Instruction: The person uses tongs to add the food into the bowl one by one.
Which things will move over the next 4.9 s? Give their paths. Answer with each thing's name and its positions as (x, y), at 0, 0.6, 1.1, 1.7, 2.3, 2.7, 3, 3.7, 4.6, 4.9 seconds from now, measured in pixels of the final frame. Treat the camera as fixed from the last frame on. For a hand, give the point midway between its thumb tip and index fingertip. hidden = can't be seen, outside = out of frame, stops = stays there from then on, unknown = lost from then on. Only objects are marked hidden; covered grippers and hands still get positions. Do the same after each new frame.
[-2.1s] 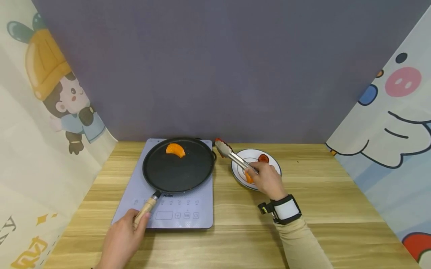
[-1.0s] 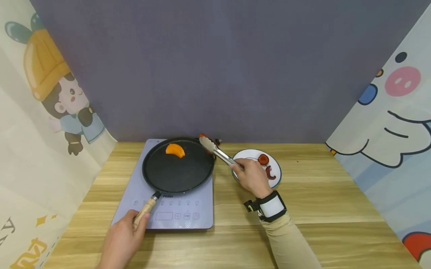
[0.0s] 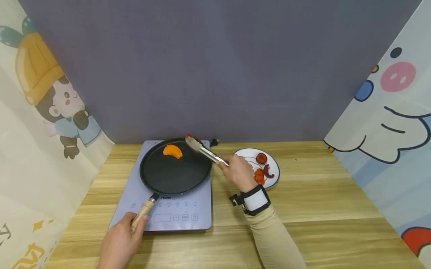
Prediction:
metal tongs with red handle: (211, 155) (211, 159) (207, 162) (208, 162) (211, 163) (209, 163) (210, 163) (210, 163) (215, 160) (219, 160)
red-brown chicken wing: (191, 137) (192, 144) (188, 149) stops
right hand: (218, 162) (218, 166) (216, 169) (217, 170) (221, 170) (220, 171) (220, 172) (220, 171) (226, 166) (227, 164)

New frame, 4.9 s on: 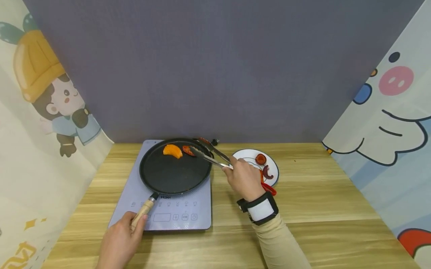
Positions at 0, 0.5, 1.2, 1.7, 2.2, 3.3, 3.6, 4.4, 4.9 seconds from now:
metal tongs with red handle: (219, 161) (222, 162) (229, 159) (237, 159) (244, 160) (273, 168) (277, 168) (276, 170) (271, 169)
right hand: (228, 165) (229, 169) (237, 165) (244, 166) (251, 168) (282, 178) (286, 177) (286, 179) (280, 177)

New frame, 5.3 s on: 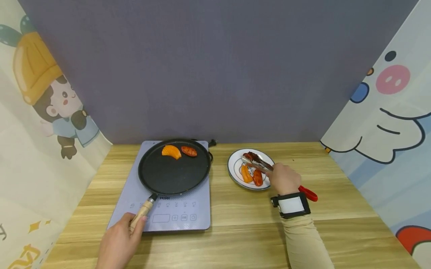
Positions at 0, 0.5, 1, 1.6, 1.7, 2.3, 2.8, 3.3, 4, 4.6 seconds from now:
metal tongs with red handle: (263, 167) (263, 168) (263, 167) (262, 167) (262, 167) (258, 163) (250, 160) (239, 161) (222, 163) (204, 167)
round red-brown mushroom: (248, 157) (247, 157) (247, 157) (245, 155) (245, 155) (241, 150) (231, 146) (219, 146) (199, 147) (181, 154)
right hand: (273, 176) (273, 177) (272, 176) (271, 175) (271, 175) (266, 170) (259, 167) (248, 169) (232, 169) (215, 173)

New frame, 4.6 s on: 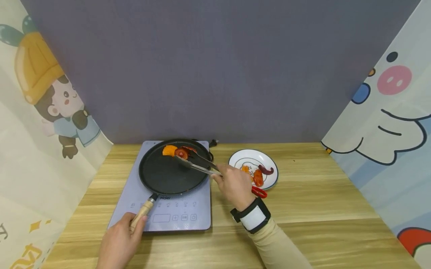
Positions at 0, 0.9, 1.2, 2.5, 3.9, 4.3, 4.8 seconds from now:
metal tongs with red handle: (205, 167) (188, 167) (184, 164) (183, 170) (185, 172) (183, 170) (181, 168)
round red-brown mushroom: (182, 154) (161, 153) (157, 151) (160, 161) stops
right hand: (215, 173) (197, 170) (193, 167) (192, 176) (194, 178) (194, 176) (192, 174)

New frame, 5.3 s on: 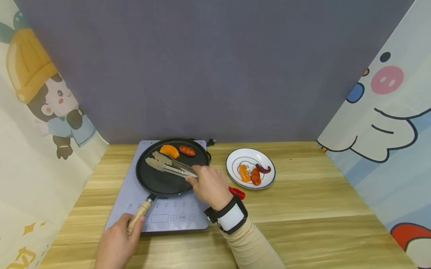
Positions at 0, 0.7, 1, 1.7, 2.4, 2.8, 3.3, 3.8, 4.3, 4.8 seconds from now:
metal tongs with red handle: (180, 170) (180, 172) (180, 172) (185, 170) (192, 167) (191, 167) (197, 169) (205, 167) (216, 166) (230, 165)
right hand: (189, 175) (189, 176) (190, 176) (193, 174) (201, 172) (201, 172) (206, 175) (214, 176) (225, 172) (238, 171)

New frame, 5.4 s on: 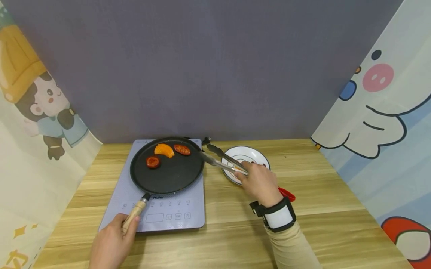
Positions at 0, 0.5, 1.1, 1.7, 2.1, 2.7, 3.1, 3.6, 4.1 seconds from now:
metal tongs with red handle: (232, 164) (246, 162) (257, 165) (273, 167) (275, 170) (277, 172) (274, 170) (268, 167) (273, 164)
dark red octopus tentacle: (258, 167) (258, 167) (258, 167) (258, 167) (258, 167) (258, 165) (258, 162) (250, 158) (248, 159)
right hand: (239, 170) (253, 170) (265, 171) (280, 173) (284, 180) (286, 182) (284, 180) (275, 175) (281, 172)

